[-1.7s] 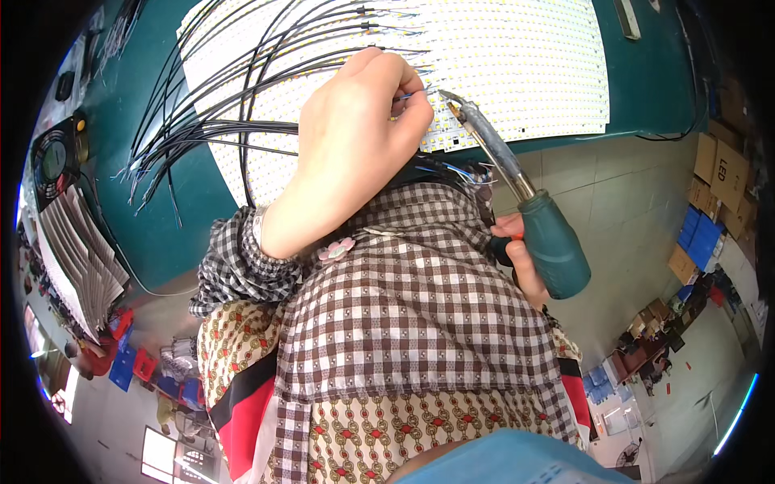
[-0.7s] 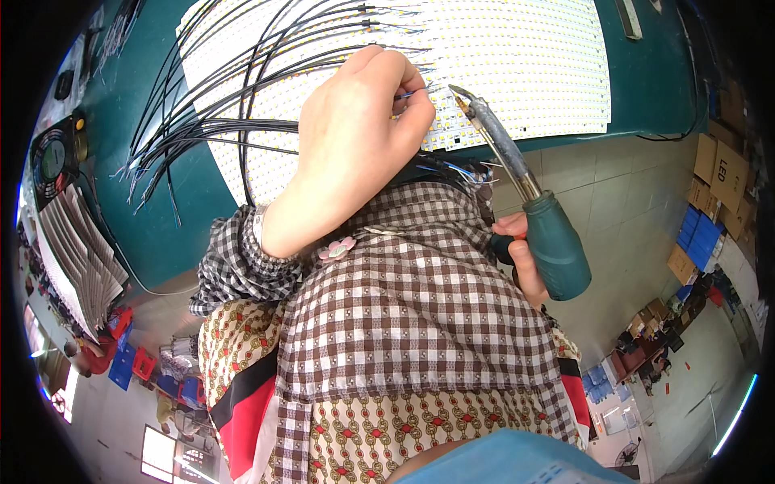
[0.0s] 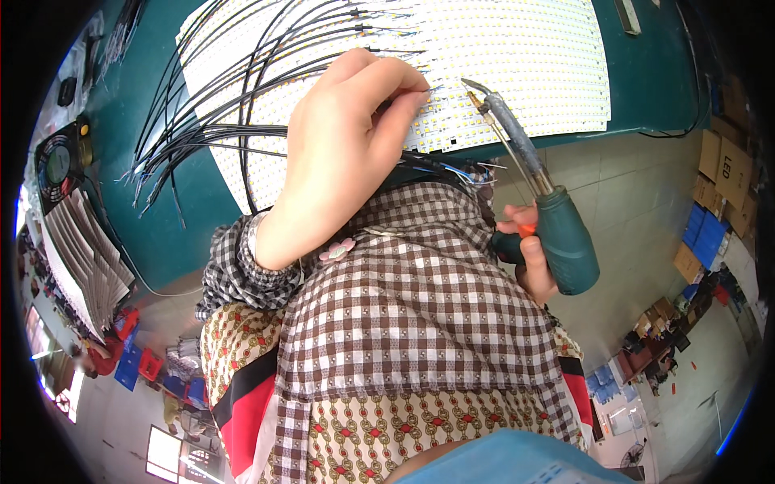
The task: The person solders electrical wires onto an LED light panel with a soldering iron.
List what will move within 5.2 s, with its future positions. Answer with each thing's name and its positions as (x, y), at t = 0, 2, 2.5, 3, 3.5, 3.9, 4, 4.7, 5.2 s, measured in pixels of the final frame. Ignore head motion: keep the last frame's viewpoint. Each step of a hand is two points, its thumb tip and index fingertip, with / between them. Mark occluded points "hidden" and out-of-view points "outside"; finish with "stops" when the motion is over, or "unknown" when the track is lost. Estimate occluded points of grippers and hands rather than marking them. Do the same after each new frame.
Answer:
green soldering gun: (561, 227) (550, 229) (563, 237) (588, 236) (590, 227) (573, 233) (570, 236) (543, 236) (542, 234)
right hand: (521, 242)/(524, 196) (496, 245)/(519, 212) (523, 248)/(520, 214) (556, 243)/(560, 196) (557, 233)/(562, 186) (539, 244)/(547, 195) (536, 248)/(545, 198) (490, 253)/(512, 219) (490, 251)/(513, 217)

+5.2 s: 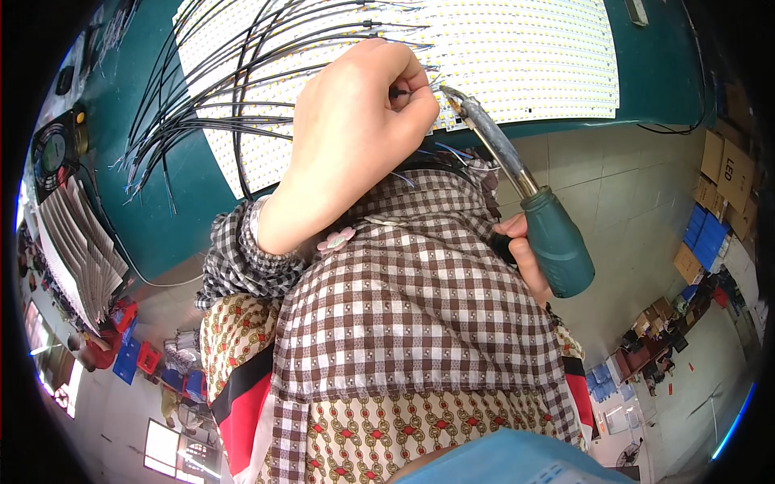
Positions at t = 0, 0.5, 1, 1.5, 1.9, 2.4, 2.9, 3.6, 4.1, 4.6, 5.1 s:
green soldering gun: (549, 226) (554, 231) (564, 231) (564, 232) (562, 230) (561, 231) (561, 231) (555, 232) (549, 228) (546, 225) (552, 229)
right hand: (494, 243)/(519, 208) (494, 248)/(516, 215) (528, 240)/(524, 209) (529, 242)/(523, 208) (511, 246)/(531, 199) (510, 246)/(530, 197) (508, 247)/(531, 198) (496, 249)/(517, 215) (490, 245)/(513, 213) stops

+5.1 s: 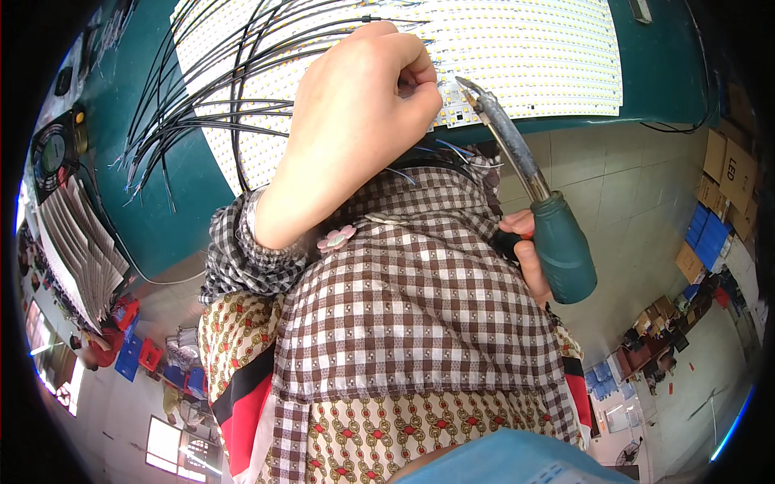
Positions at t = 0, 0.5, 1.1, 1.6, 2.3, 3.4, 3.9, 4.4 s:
green soldering gun: (557, 232) (560, 232) (586, 241) (585, 239) (557, 248) (549, 246) stops
left hand: (415, 84)/(411, 80) (419, 85)/(413, 84) (429, 140)/(437, 133) (410, 100)/(405, 100) (424, 110)/(415, 107) (422, 116)/(416, 113) (425, 120)/(419, 117) unknown
right hand: (494, 246)/(519, 212) (505, 247)/(524, 217) (551, 246)/(549, 208) (548, 246)/(557, 200) (501, 261)/(529, 222) (494, 262)/(518, 224) (490, 262)/(521, 222) (488, 261)/(520, 220)

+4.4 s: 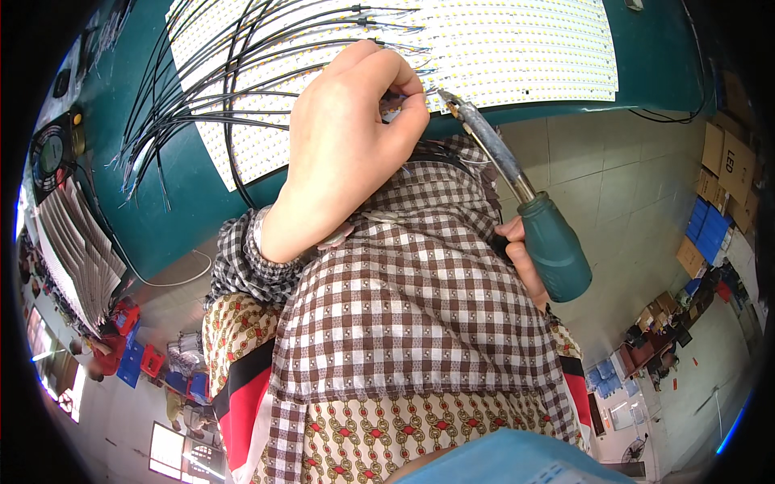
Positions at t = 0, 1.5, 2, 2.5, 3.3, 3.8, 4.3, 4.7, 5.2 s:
green soldering gun: (546, 231) (550, 233) (544, 229) (547, 231) (578, 232) (585, 236) (573, 237) (554, 245) (544, 244)
right hand: (485, 248)/(517, 205) (491, 249)/(522, 206) (487, 245)/(520, 202) (486, 246)/(517, 203) (543, 238)/(544, 199) (552, 242)/(555, 197) (537, 246)/(545, 201) (506, 259)/(528, 217) (490, 257)/(520, 219)

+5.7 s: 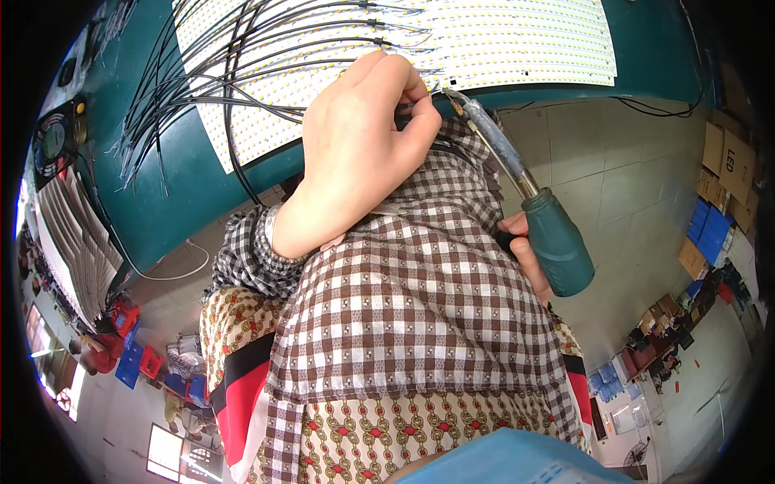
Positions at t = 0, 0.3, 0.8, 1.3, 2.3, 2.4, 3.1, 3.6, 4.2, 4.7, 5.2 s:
green soldering gun: (550, 227) (550, 230) (557, 231) (561, 232) (557, 230) (557, 230) (553, 228) (558, 232) (597, 210) (625, 198) (640, 184)
single black cable: hidden hidden hidden hidden hidden hidden hidden hidden (451, 150) (451, 150) (415, 143)
left hand: (418, 102)/(409, 99) (418, 102)/(410, 97) (423, 105)/(412, 101) (427, 99)/(418, 95) (429, 100)/(420, 98) (430, 100)/(420, 98) (428, 99)/(421, 98) (427, 99)/(420, 99) (419, 105)/(410, 97) (357, 88)/(355, 61) (375, 139)/(398, 121)
right hand: (492, 244)/(523, 203) (490, 242)/(524, 201) (497, 248)/(532, 201) (509, 245)/(534, 203) (501, 246)/(534, 206) (500, 246)/(533, 205) (494, 245)/(528, 203) (502, 244)/(520, 216) (566, 224)/(567, 174) (604, 205)/(600, 159) (628, 195)/(618, 147)

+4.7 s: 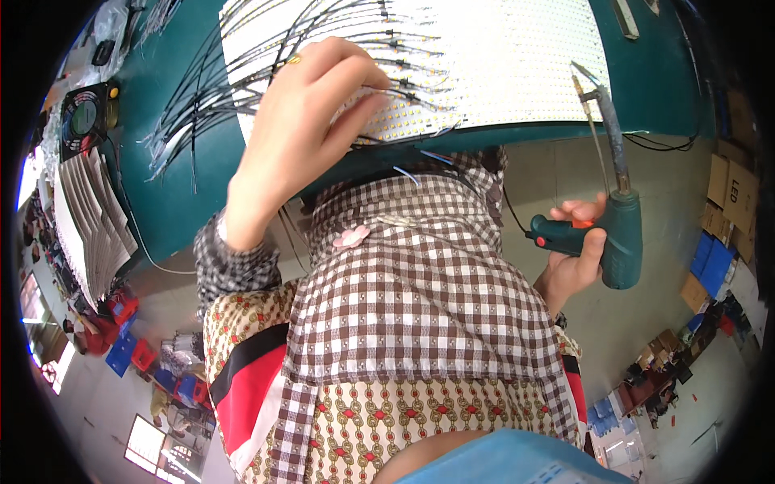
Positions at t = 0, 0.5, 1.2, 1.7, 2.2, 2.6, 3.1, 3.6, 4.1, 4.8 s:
green soldering gun: (620, 226) (635, 214) (677, 169) (699, 218) (699, 181) (713, 183) (705, 174) (705, 188) (706, 195) (724, 225)
white LED panel: (436, 39) (436, 39) (436, 39) (436, 39) (436, 39) (436, 39) (436, 39) (436, 39) (436, 39) (504, 38)
bundle of black wires: (248, 70) (248, 70) (248, 70) (248, 70) (248, 70) (248, 70) (288, 90) (298, 74) (298, 39) (327, 14)
single black cable: (430, 171) (427, 169) outside hidden hidden hidden hidden hidden hidden hidden
left hand: (381, 115)/(381, 90) (392, 162)/(415, 148) unknown
right hand: (599, 233)/(598, 191) (622, 224)/(616, 179) (674, 173)/(664, 138) (697, 213)/(689, 177) (716, 183)/(694, 138) (720, 193)/(702, 146) (711, 184)/(693, 144) (711, 194)/(698, 157) (713, 197)/(700, 161) (728, 233)/(723, 194)

